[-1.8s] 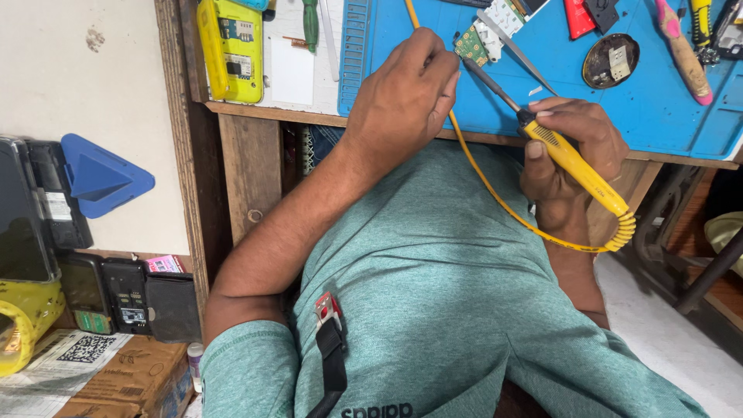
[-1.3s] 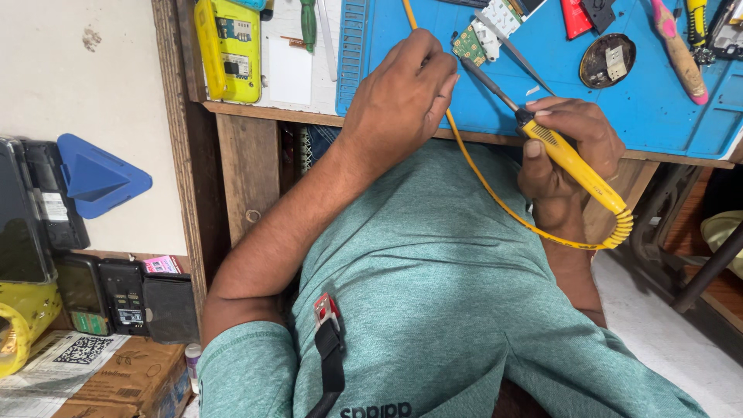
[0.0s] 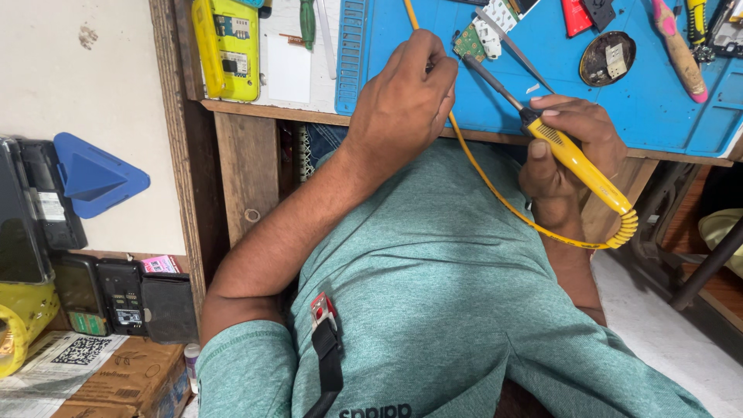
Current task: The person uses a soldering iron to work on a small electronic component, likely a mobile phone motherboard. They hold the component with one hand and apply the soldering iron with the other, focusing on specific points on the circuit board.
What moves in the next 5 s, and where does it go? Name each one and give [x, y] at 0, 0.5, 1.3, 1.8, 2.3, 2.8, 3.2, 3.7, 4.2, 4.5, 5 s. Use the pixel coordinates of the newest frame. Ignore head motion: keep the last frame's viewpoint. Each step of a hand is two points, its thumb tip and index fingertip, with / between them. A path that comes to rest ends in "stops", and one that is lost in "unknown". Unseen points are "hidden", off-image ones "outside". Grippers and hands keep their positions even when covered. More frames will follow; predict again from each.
yellow soldering iron: [562, 147] [557, 150] [556, 146] [557, 150] [580, 157] [578, 151] [575, 148] [572, 151] [595, 151] [627, 151] [649, 155]
small black solder wire spool: hidden hidden hidden [416, 75] hidden hidden hidden hidden hidden hidden [353, 32]
left hand: [454, 82]/[445, 77] [453, 88]/[447, 80] [455, 76]/[447, 71] [447, 65]/[444, 59] [457, 92]/[456, 81] [442, 89]/[440, 75] [442, 85]/[435, 71] [454, 75]/[451, 48] [403, 56]/outside [398, 54]/[384, 3] [503, 41]/outside
right hand: [535, 142]/[552, 114] [528, 140]/[545, 116] [522, 133]/[537, 114] [526, 143]/[544, 117] [564, 160]/[587, 126] [556, 150]/[583, 120] [553, 148]/[578, 116] [548, 145]/[576, 119] [565, 150]/[610, 118] [606, 160]/[649, 118] [633, 163]/[672, 123]

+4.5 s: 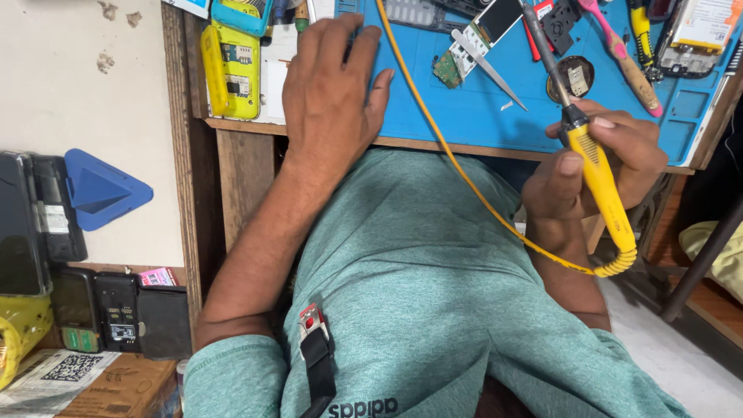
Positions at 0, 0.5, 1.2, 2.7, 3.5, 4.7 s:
yellow soldering iron: [590, 153] [610, 157] [616, 152] [587, 117] [585, 103] [593, 115]
phone circuit board with screen: [476, 41] [476, 41] [494, 33] [501, 46] [515, 35] [522, 52]
left hand: [386, 75]/[372, 31] [480, 63]/outside [478, 50]/outside [486, 79]/[483, 14] [492, 88]/[492, 15] [507, 89]/[507, 17]
right hand: [570, 160]/[608, 125] [595, 163]/[629, 130] [600, 155]/[632, 123] [509, 105]/[590, 70] [522, 90]/[592, 63] [526, 100]/[594, 85]

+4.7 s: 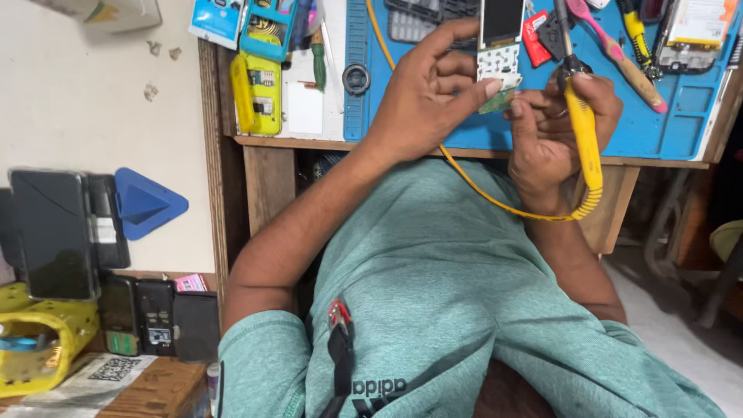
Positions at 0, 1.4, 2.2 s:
yellow soldering iron: [579, 107] [606, 102] hidden
phone circuit board with screen: [499, 53] [485, 35] [426, 30]
left hand: [490, 88]/[484, 25] [484, 76]/[477, 11] outside
right hand: [514, 99]/[575, 79] [553, 95]/[610, 74] unknown

